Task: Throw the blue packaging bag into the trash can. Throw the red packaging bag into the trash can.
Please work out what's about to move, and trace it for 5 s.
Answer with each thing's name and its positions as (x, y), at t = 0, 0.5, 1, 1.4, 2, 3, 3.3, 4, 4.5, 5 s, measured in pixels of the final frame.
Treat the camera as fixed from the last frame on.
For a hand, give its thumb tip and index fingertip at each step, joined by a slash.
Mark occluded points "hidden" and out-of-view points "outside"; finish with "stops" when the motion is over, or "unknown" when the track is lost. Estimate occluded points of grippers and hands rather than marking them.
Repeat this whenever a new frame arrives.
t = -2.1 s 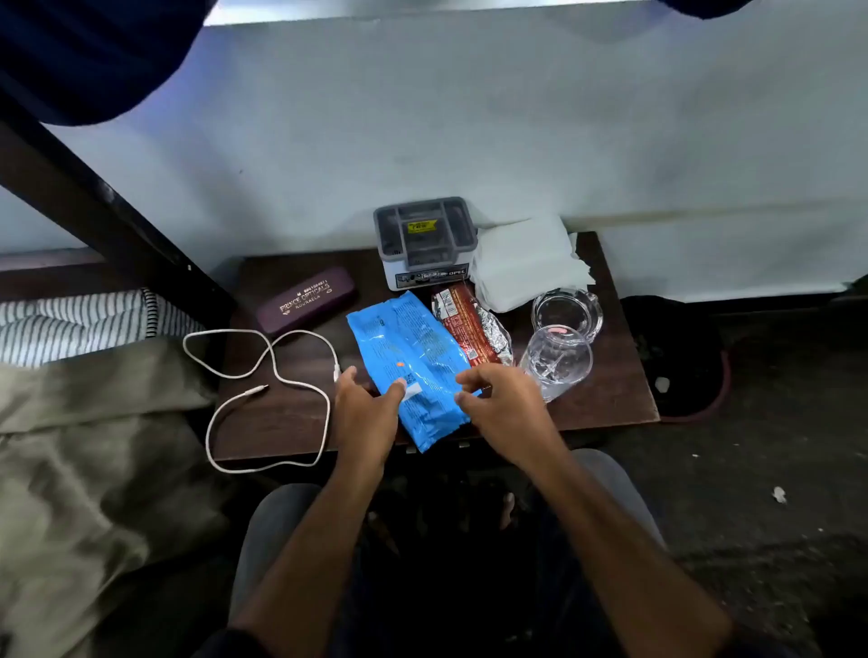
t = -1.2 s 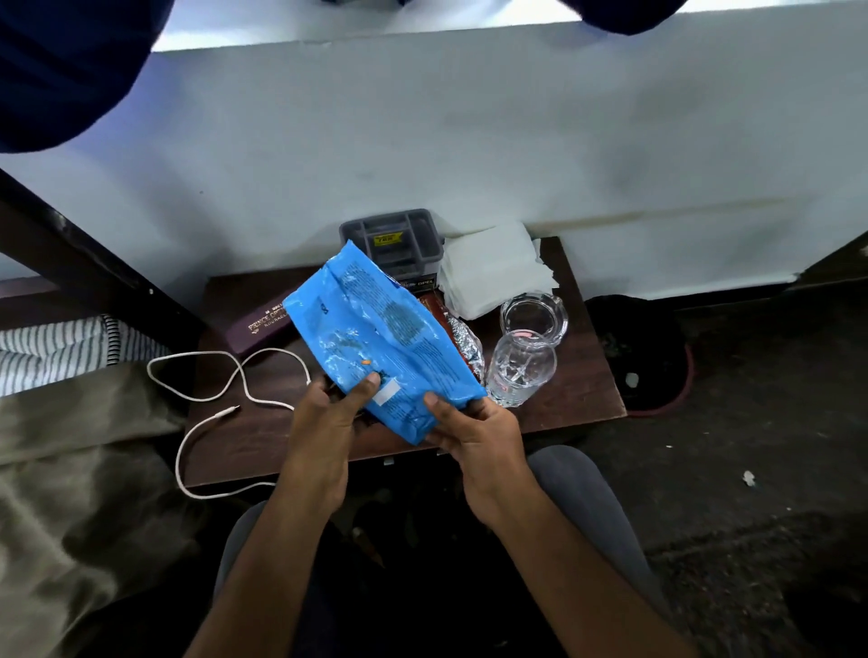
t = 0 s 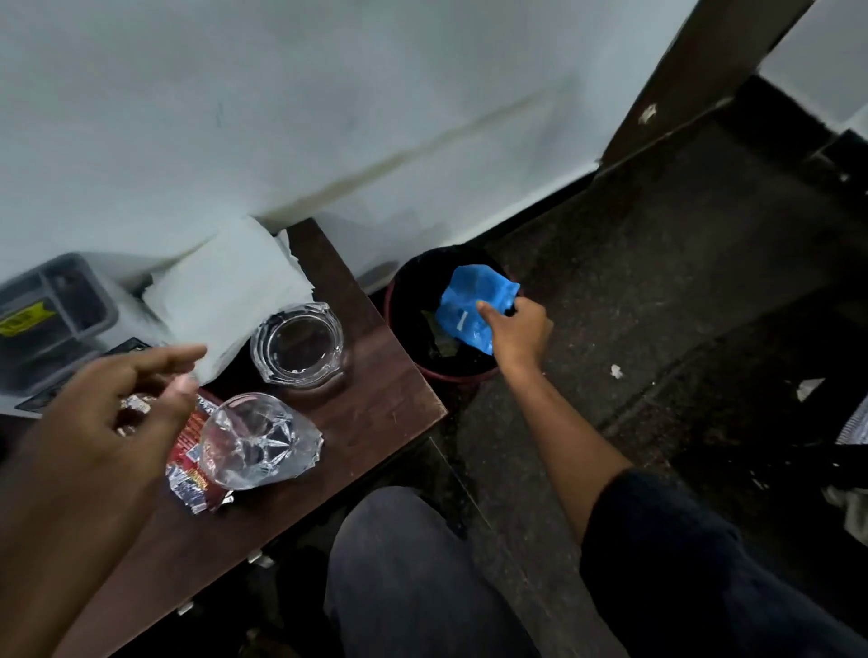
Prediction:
blue plastic packaging bag: (475, 305) (469, 322) (456, 321) (447, 326) (438, 319) (426, 317) stops
red foil wrapper: (187, 450) (187, 450) (187, 450) (187, 450) (187, 450) (187, 450) (187, 450) (173, 470) (56, 465) outside
left hand: (166, 382)/(169, 348) (477, 358)/(479, 317) (498, 388)/(494, 341) (483, 381)/(480, 339) (476, 395)/(471, 333) (73, 513)/(79, 451) (50, 530)/(54, 484) (132, 483)/(92, 452) (90, 476)/(88, 477) (41, 465)/(15, 413)
right hand: (480, 302)/(495, 321) (477, 321)/(477, 329) (468, 321)/(468, 326) (466, 333)/(469, 341) (467, 347)/(459, 350) (80, 374)/(55, 360) (109, 501)/(121, 484) (133, 426)/(131, 402) (26, 439)/outside outside

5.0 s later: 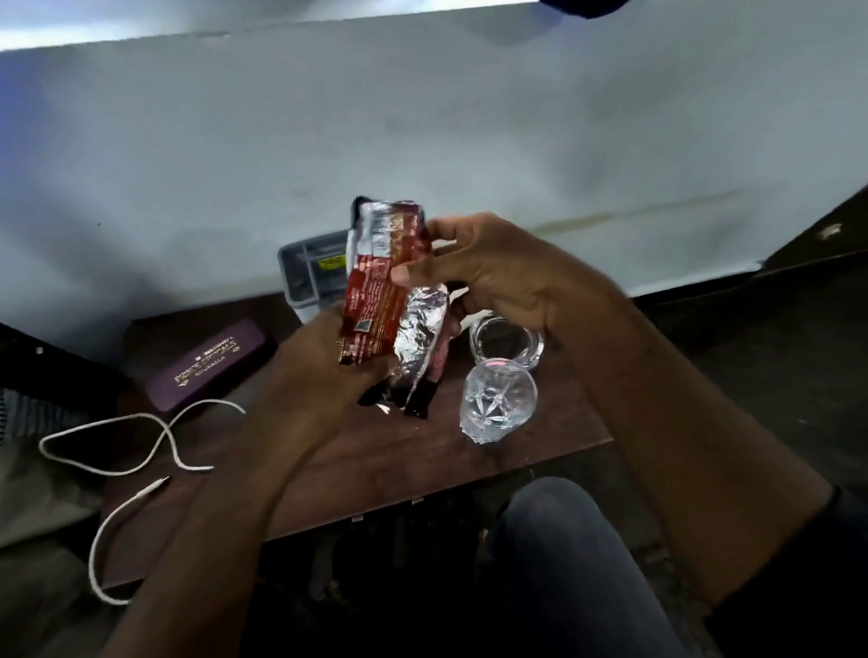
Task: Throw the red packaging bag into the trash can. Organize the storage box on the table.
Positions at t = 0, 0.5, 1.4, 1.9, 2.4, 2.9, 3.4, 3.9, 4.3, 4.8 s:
red foil wrapper: (395, 301) (704, 292) (613, 350) (599, 348) (638, 345) hidden hidden hidden hidden hidden
grey compartment storage box: (316, 273) (316, 273) (316, 273) (316, 273) (316, 273) (316, 273) (316, 273) (346, 274) stops
left hand: (401, 359)/(387, 320) (660, 323)/(667, 284) (669, 390)/(668, 353) (667, 397)/(669, 359) (601, 378)/(606, 344) (349, 427)/(351, 389) (328, 379)/(295, 335) (319, 340)/(298, 287) (316, 343)/(297, 292) (319, 348)/(275, 292)
right hand: (401, 283)/(399, 262) (715, 286)/(726, 283) (612, 365)/(604, 369) (581, 371)/(579, 366) (618, 316)/(609, 302) (445, 357)/(433, 332) (332, 336)/(332, 283) (365, 324)/(380, 266) (369, 333)/(384, 277) (376, 329)/(385, 270)

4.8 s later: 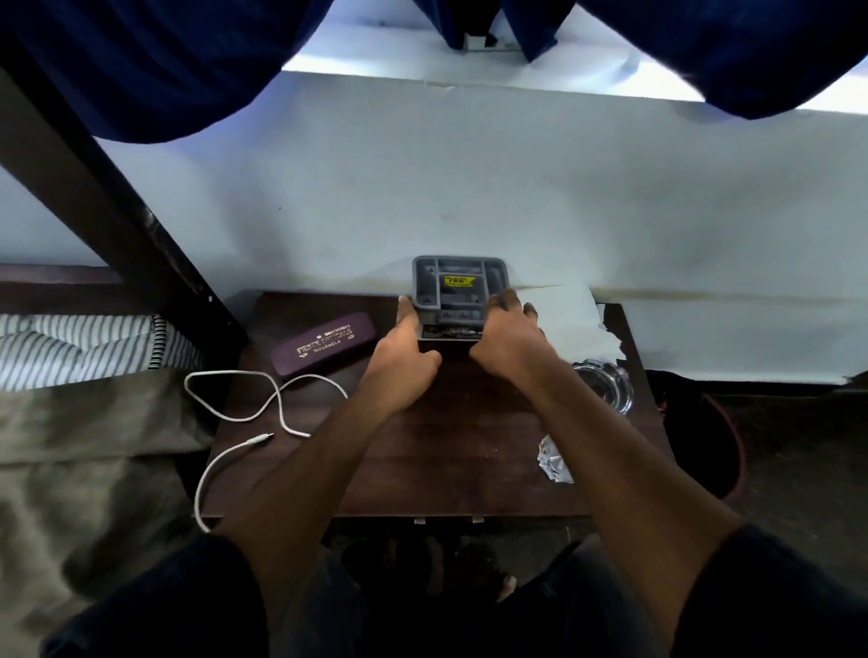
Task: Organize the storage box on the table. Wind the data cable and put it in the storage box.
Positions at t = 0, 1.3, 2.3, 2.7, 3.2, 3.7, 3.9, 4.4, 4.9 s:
purple glasses case: (323, 343) (317, 318) (302, 320) stops
white data cable: (274, 421) (274, 421) (339, 439) (382, 411) (414, 401) (471, 389) (498, 384) (457, 387) (438, 361)
left hand: (430, 353)/(401, 295) (282, 343)/(292, 328) (331, 349)/(353, 304) (423, 300)/(429, 308) (446, 277)/(466, 292) (452, 284)/(450, 333) (459, 351)/(484, 375) (408, 263)/(452, 277) (380, 248)/(398, 240)
right hand: (482, 348)/(499, 298) (352, 348)/(352, 329) (365, 350)/(373, 348) (451, 288)/(460, 274) (408, 368)/(429, 382) (449, 369)/(479, 378) (449, 303)/(470, 329) (447, 351)/(427, 355) (448, 368)/(442, 398)

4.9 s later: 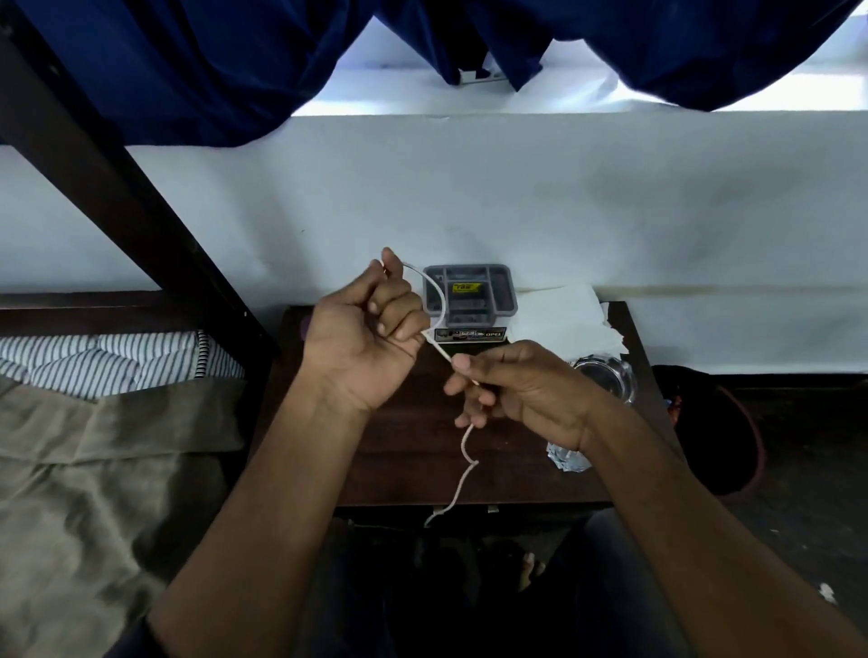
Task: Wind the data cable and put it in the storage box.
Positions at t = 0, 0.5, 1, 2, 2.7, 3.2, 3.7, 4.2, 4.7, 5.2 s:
white data cable: (448, 360) (472, 378) (472, 414) (422, 361) (419, 360) (397, 376) (401, 335) (428, 343) (429, 355) (437, 355)
left hand: (389, 262)/(404, 255) (415, 303)/(440, 325) (394, 294)/(431, 317) (425, 335)/(446, 365) (383, 284)/(413, 286) (421, 352)/(447, 380) (386, 305)/(420, 323) (405, 300)/(417, 317) (410, 301)/(408, 359) (412, 289)/(439, 332)
right hand: (452, 362)/(450, 391) (408, 305)/(429, 332) (433, 292)/(421, 285) (430, 318)/(443, 337) (415, 376)/(415, 383) (416, 364)/(418, 358) (423, 346)/(418, 334) (450, 378)/(449, 353) (437, 343)/(448, 281) (450, 348)/(440, 325)

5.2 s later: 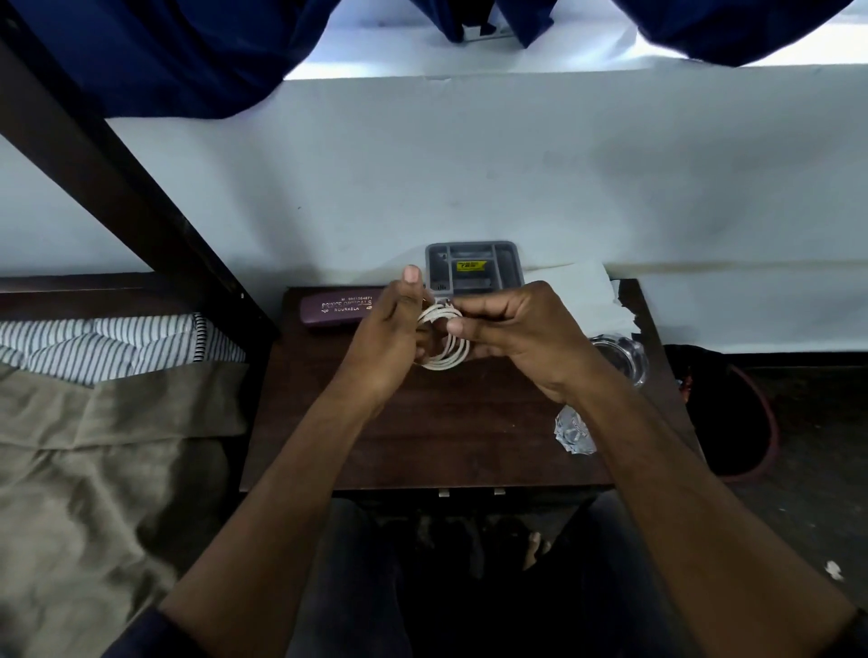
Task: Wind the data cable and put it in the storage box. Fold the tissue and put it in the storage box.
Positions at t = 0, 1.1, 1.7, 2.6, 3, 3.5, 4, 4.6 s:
white data cable: (441, 336) (457, 254) (442, 259) (440, 271) stops
stack of white tissues: (583, 297) (583, 297) (583, 297) (583, 297) (583, 297) (583, 297) (588, 301) (618, 256)
left hand: (414, 267)/(442, 312) (426, 251)/(426, 254) (432, 261)/(436, 260) (429, 302)/(433, 288) (506, 365)/(526, 349) (527, 337)/(537, 337) (543, 328)/(548, 324) (526, 264)/(542, 295)
right hand: (455, 328)/(443, 305) (458, 244)/(468, 249) (441, 241)/(452, 261) (547, 289)/(544, 283) (648, 318)/(645, 313) (658, 308)/(661, 318) (608, 310)/(618, 308) (638, 240)/(602, 235)

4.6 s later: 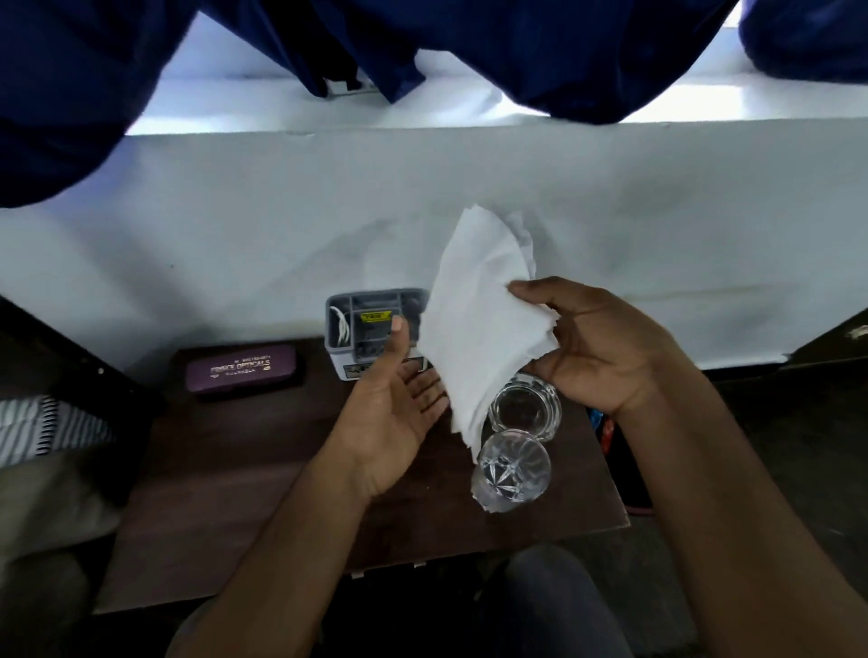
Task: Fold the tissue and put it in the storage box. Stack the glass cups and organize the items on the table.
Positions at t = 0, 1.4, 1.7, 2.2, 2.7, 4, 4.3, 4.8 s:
stack of white tissues: (484, 319) (415, 388) (417, 391) (439, 342) (454, 265) (412, 290) (405, 291) (412, 297)
left hand: (405, 324)/(439, 348) (338, 393)/(362, 375) (383, 397)/(373, 382) (414, 373)/(387, 353) (406, 323)/(395, 289) (388, 333)/(396, 302) (387, 338)/(403, 309) (425, 453)/(455, 410)
right hand: (509, 298)/(482, 289) (478, 371)/(468, 362) (477, 373)/(461, 361) (424, 347)/(418, 323) (427, 290)/(448, 282) (415, 305)/(427, 308) (392, 316)/(423, 322) (537, 370)/(537, 362)

